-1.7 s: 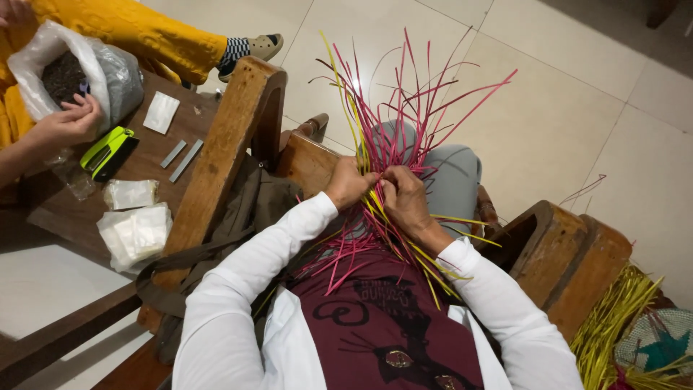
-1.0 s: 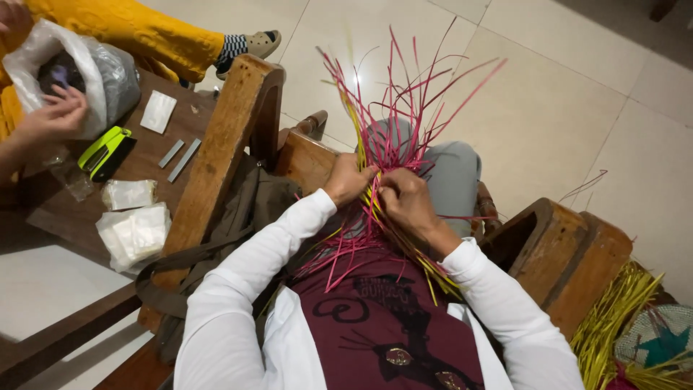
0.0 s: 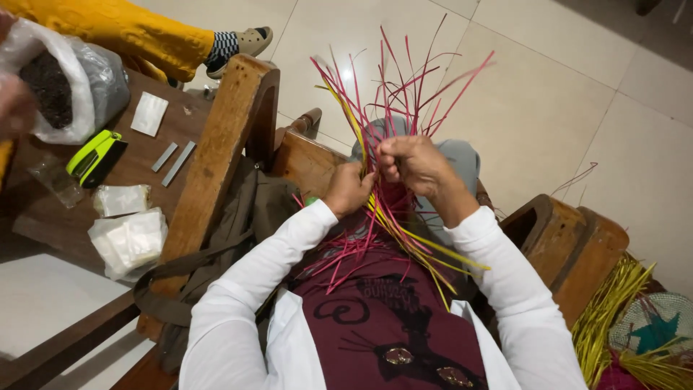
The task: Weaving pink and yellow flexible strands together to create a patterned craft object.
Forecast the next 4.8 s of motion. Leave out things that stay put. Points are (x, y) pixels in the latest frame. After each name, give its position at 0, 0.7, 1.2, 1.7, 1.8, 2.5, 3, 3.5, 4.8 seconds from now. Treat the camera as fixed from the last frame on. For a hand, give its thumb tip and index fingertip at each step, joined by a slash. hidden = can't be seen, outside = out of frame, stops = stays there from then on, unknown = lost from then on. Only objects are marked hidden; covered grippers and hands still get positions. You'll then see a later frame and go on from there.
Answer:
pink and yellow woven piece: (388, 193) (390, 190) (390, 188) (387, 185) (386, 186) (382, 182) (381, 180) (383, 183) (382, 187)
left hand: (375, 174)/(367, 180) (378, 174)/(379, 176) (378, 174)/(380, 182) (374, 176)/(376, 183) (377, 177)/(377, 183) (371, 175)/(370, 182) (364, 165)/(361, 171) (367, 176)/(370, 180) (371, 177)/(364, 188)
right hand: (387, 144)/(385, 148) (391, 199)/(384, 204) (391, 193)/(387, 191) (389, 196)/(383, 194) (389, 197)/(382, 195) (353, 150)/(350, 151) (375, 186)/(379, 176) (385, 183)/(386, 170) (377, 177)/(373, 167)

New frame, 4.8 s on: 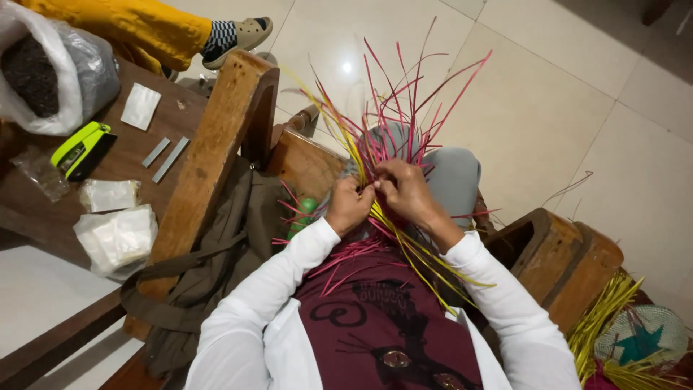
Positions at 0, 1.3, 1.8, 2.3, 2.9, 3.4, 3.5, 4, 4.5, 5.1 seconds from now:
left hand: (372, 184)/(365, 195) (358, 199)/(360, 194) (360, 202)/(364, 197) (360, 194)/(364, 192) (360, 187)/(363, 180) (361, 188)/(359, 193) (362, 190)/(360, 193) (358, 187)/(363, 182) (364, 189)/(364, 191) (363, 184)/(363, 190)
right hand: (379, 185)/(375, 175) (381, 202)/(371, 184) (364, 199)/(361, 179) (366, 189)/(365, 185) (363, 185)/(363, 174) (369, 187)/(366, 184) (366, 185)/(364, 181) (367, 192)/(363, 177) (369, 184)/(363, 182) (372, 192)/(368, 188)

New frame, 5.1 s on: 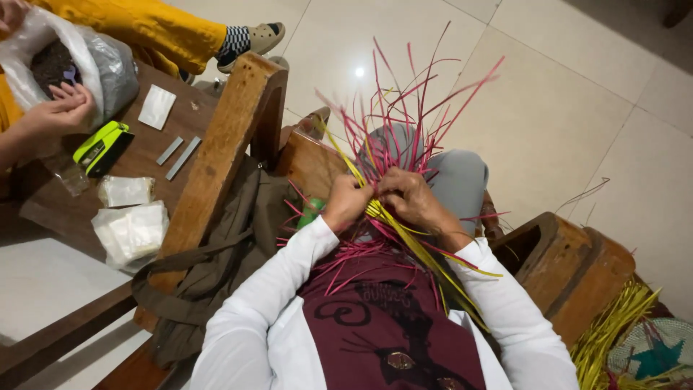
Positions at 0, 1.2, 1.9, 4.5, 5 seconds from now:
left hand: (371, 187)/(371, 193) (382, 172)/(375, 173) (331, 60)/(305, 44) unknown
right hand: (380, 195)/(376, 191) (375, 228)/(383, 223) (376, 227)/(387, 224) unknown

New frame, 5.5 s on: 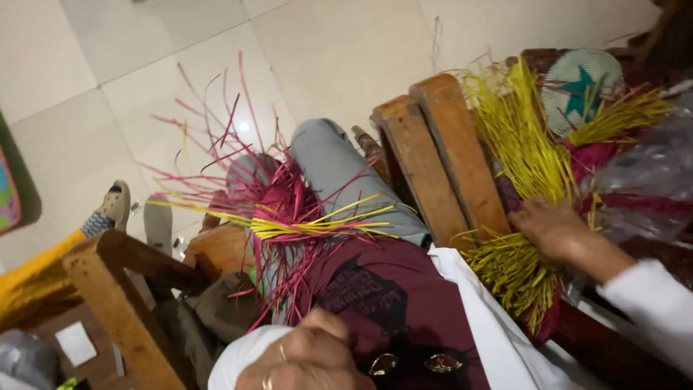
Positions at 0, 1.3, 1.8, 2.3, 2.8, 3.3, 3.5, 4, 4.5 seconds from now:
bundle of yellow strands: (520, 271) (482, 211) (483, 212) (480, 209) (499, 209) hidden hidden hidden hidden
single yellow strand: hidden hidden hidden hidden hidden hidden hidden (138, 278) (176, 250)
left hand: outside (395, 202)/(400, 197) (409, 206)/(410, 199) (410, 208)/(409, 206) (156, 201)/(151, 195) (183, 280)/(167, 280) (132, 315)/(132, 291) (148, 293)/(133, 282) (124, 352)/(125, 346)
right hand: (546, 246)/(515, 214) (477, 232)/(474, 203) (477, 234)/(475, 199) (480, 238)/(483, 199) (523, 240)/(525, 226) (240, 242)/(188, 232) (173, 263)/(163, 269) (141, 264)/(137, 273) (183, 150)/(177, 159)

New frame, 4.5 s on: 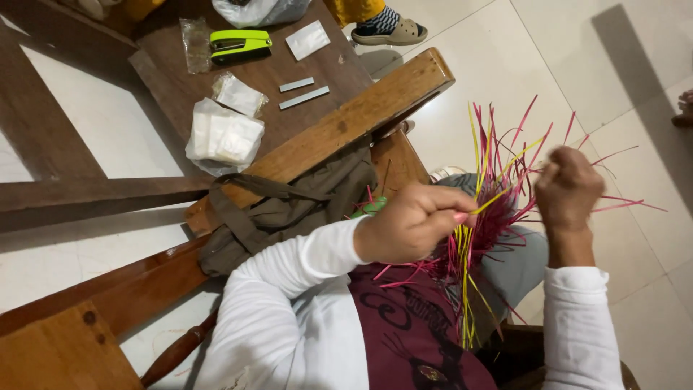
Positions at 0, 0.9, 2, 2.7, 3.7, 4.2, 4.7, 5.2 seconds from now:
single yellow strand: (496, 198) (496, 225) (532, 198) (576, 192) (543, 175) (500, 203) (506, 191) (543, 172)
left hand: (456, 217)/(470, 223) (481, 237)/(487, 244) (394, 220)/(411, 220) (278, 52)/(256, 8) (446, 104)/(450, 91) (494, 206)/(496, 204) (458, 186)/(455, 189) (411, 135)/(402, 135)
right hand: (561, 164)/(551, 159) (478, 230)/(495, 224) (666, 214)/(659, 200) (669, 246)/(682, 239) (550, 199)/(555, 193) (506, 204)/(507, 204) (544, 207)/(538, 208) (675, 226)/(665, 223)

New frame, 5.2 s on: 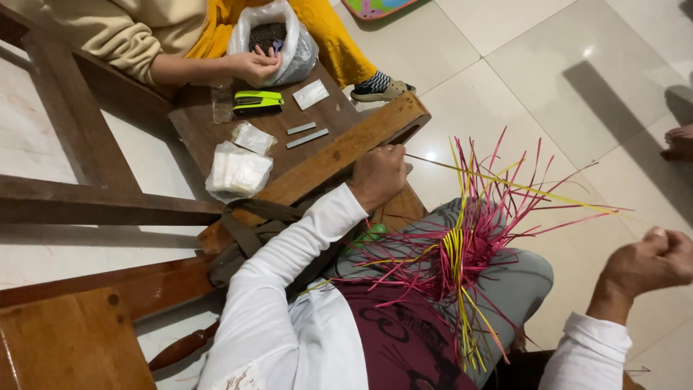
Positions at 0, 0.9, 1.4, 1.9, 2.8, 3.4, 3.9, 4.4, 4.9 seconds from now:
single yellow strand: (525, 188) (460, 224) (488, 230) (495, 184) (467, 107) (499, 196) (482, 228) (466, 234) (461, 239)
left hand: (404, 162)/(396, 162) (453, 227)/(451, 229) (465, 238)/(471, 242) (361, 165)/(374, 164) (464, 205)/(466, 201) (439, 161)/(446, 168) (463, 211)/(466, 212) (465, 235)/(459, 231) (464, 238)/(461, 241)
right hand: (665, 235)/(655, 233) (466, 230)/(463, 221) (526, 221)/(523, 215) (664, 241)/(654, 234) (467, 219)/(464, 218) (556, 208)/(557, 208) (635, 263)/(637, 249) (467, 254)/(469, 248) (466, 255)/(467, 251)

